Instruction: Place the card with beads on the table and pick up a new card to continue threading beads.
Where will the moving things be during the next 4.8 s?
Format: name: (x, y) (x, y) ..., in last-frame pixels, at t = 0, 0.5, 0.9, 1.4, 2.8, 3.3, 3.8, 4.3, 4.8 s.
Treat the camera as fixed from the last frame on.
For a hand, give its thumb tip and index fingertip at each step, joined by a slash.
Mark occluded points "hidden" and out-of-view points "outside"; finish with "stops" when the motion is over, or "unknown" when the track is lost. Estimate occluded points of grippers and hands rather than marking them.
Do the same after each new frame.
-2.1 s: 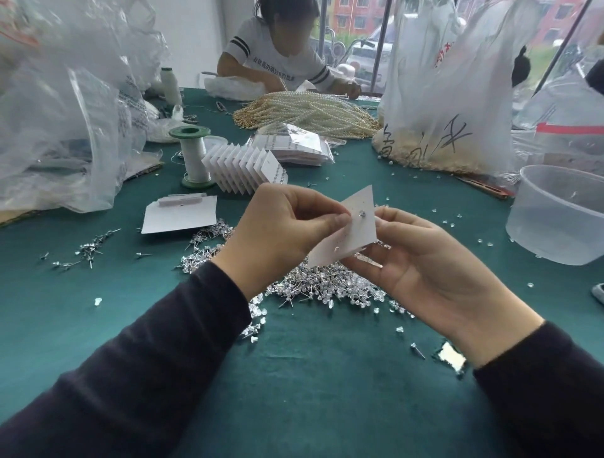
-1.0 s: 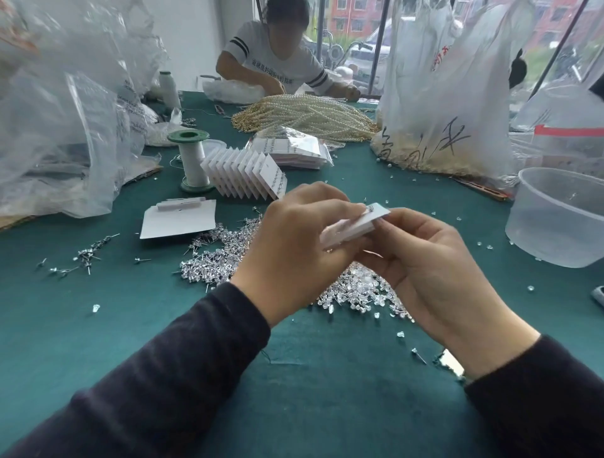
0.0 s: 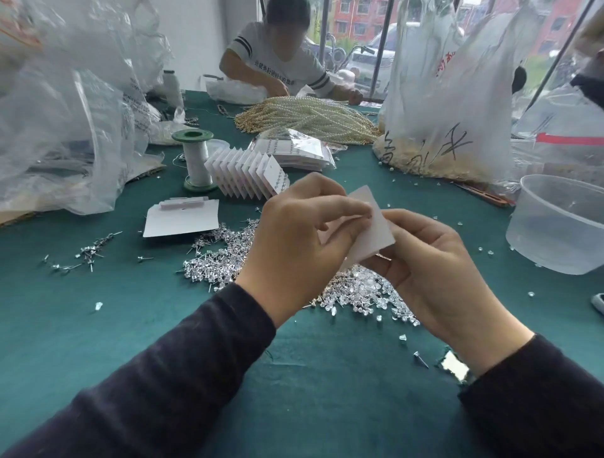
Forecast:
white earring display card: (361, 229) (363, 247) (369, 253) (377, 254) (341, 265) (340, 272) (343, 270) (352, 250) (364, 252)
small silver stud earring: hidden hidden hidden (391, 239) (358, 251) (360, 249) (362, 248) (364, 246) (365, 240)
small silver stud earring: hidden hidden hidden hidden (349, 216) hidden hidden hidden (378, 236)
left hand: (364, 213)/(368, 203) (351, 234)/(357, 232) (357, 232)/(363, 228) (305, 227)/(294, 238) (350, 214)/(349, 211) (356, 231)/(353, 229) (370, 234)/(369, 234) (390, 286)/(377, 213) (392, 282)/(370, 240)
right hand: (369, 219)/(354, 224) (354, 243)/(352, 248) (359, 245)/(364, 256) (400, 230)/(401, 233) (368, 247)/(362, 242) (358, 246)/(348, 240) (361, 249)/(346, 242) (365, 240)/(358, 238) (379, 240)/(366, 233)

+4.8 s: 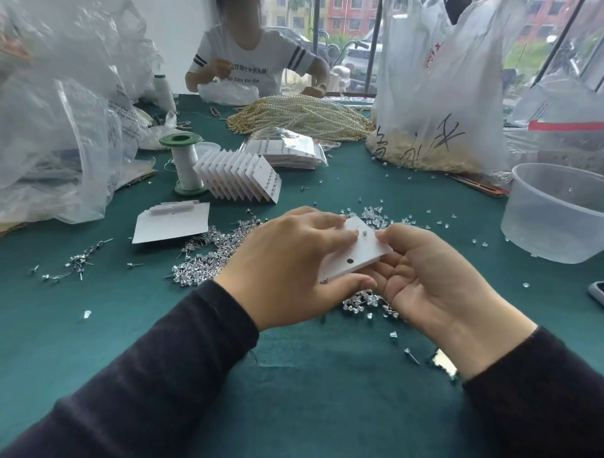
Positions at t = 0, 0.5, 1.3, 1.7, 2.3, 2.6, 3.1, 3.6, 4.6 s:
white earring display card: (351, 249) (348, 244) (347, 239) (353, 235) (343, 211) (328, 204) (312, 243) (328, 262) (333, 280)
small silver stud earring: (364, 232) (363, 228) (353, 226) hidden hidden hidden hidden hidden hidden
left hand: (378, 279)/(357, 237) (369, 266)/(352, 215) (354, 255)/(346, 224) (348, 257)/(344, 229) (329, 243)/(336, 225) (318, 202)/(327, 198) (297, 218)/(295, 216) (314, 236)/(313, 229) (331, 243)/(335, 243)
right hand: (366, 237)/(353, 230) (366, 233)/(359, 223) (359, 233)/(354, 226) (355, 234)/(350, 223) (363, 228)/(329, 206) (363, 221)/(329, 205) (405, 257)/(391, 261) (399, 245)/(388, 247) (338, 239)/(332, 240)

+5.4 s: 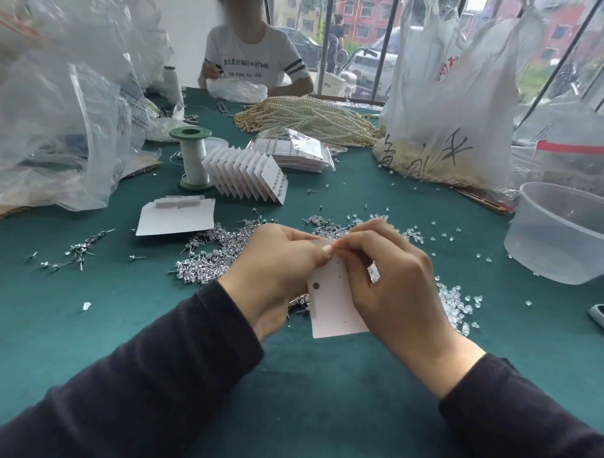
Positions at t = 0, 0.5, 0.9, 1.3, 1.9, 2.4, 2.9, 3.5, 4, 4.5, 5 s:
white earring display card: (335, 291) (331, 267) (330, 263) (334, 272) (326, 272) (324, 269) (327, 266) (328, 260) (332, 249) (339, 248) (339, 253)
left hand: (332, 251)/(343, 252) (321, 238)/(321, 231) (321, 235)/(319, 227) (327, 240)/(326, 234) (328, 240)/(333, 233) (332, 235)/(333, 224) (333, 231)/(337, 227) (335, 225)/(344, 221) (336, 219)/(341, 211) (348, 216)/(353, 240) (348, 215)/(333, 248)
right hand: (343, 244)/(337, 248) (442, 242)/(435, 237) (434, 274)/(433, 281) (347, 240)/(347, 240) (336, 249)/(336, 253) (338, 246)/(336, 250) (338, 237)/(334, 243) (342, 237)/(339, 246) (345, 234)/(343, 238) (352, 227)/(350, 232) (347, 232)/(345, 238)

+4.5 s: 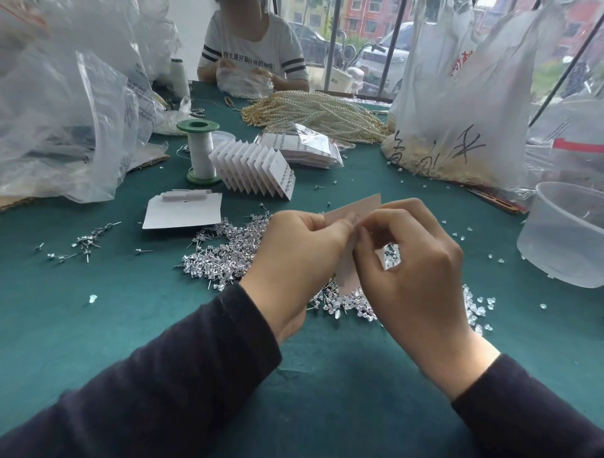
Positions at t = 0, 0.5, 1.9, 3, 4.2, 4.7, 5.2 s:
white earring display card: (349, 246) (349, 251) (415, 242) (387, 247) (407, 234) stops
small silver stud earring: hidden hidden (396, 221) (389, 225) (413, 215) stops
small silver stud earring: hidden hidden hidden (392, 215) (418, 207) stops
left hand: (359, 213)/(364, 238) (360, 212)/(343, 245) (329, 264)/(328, 264) (359, 237)/(368, 226) (245, 225)/(253, 229) (325, 249)/(341, 213) (326, 243)/(311, 219)
right hand: (363, 224)/(361, 229) (358, 230)/(355, 235) (411, 228)/(388, 220) (398, 231)/(365, 218) (418, 221)/(396, 214) (411, 217)/(396, 212) (417, 221)/(394, 213)

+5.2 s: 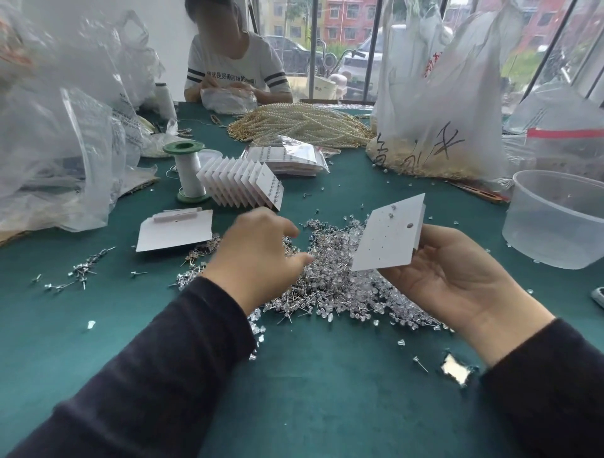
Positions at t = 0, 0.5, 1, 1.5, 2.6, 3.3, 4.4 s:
white earring display card: (390, 234) (384, 233) (376, 230) (368, 238) (351, 231) (332, 233) (334, 251)
small silver stud earring: (392, 216) (392, 214) (386, 216) (376, 222) hidden hidden hidden
left hand: (314, 249)/(299, 228) (335, 259)/(329, 260) (326, 247)/(325, 252) (316, 231)/(334, 229) (356, 240)/(361, 238) (328, 226)/(305, 259) (334, 243)/(326, 256)
right hand: (397, 221)/(376, 215) (398, 222)/(377, 216) (389, 223)/(369, 216) (380, 228)/(356, 221) (363, 236)/(346, 229) (413, 244)/(403, 239) (345, 245)/(344, 246)

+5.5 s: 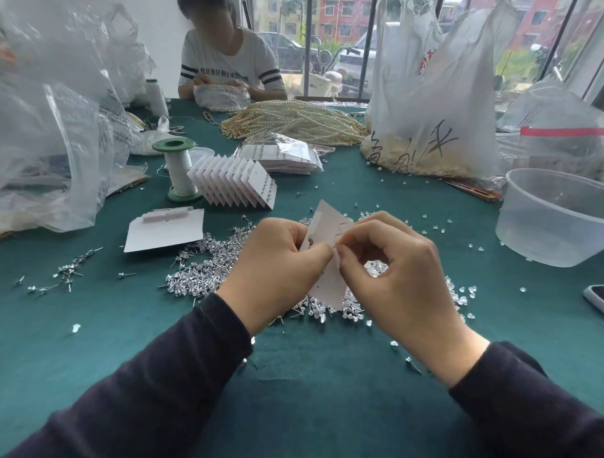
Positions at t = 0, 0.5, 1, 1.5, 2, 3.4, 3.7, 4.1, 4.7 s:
white earring display card: (327, 255) (325, 258) (396, 209) (394, 210) (387, 216) (364, 233) (366, 241) (362, 234) (318, 237)
left hand: (331, 245)/(318, 260) (331, 244)/(311, 266) (333, 266)/(332, 261) (331, 259)/(325, 259) (337, 263)/(348, 251) (387, 271)/(369, 227) (349, 263)/(355, 232) (340, 241)/(354, 234) (314, 225)/(316, 241)
right hand: (339, 248)/(339, 251) (335, 252)/(334, 257) (391, 206)/(391, 206) (388, 221)/(363, 210) (379, 230)/(355, 219) (340, 246)/(321, 232) (347, 262)/(336, 247) (345, 250)/(333, 244) (429, 244)/(414, 240)

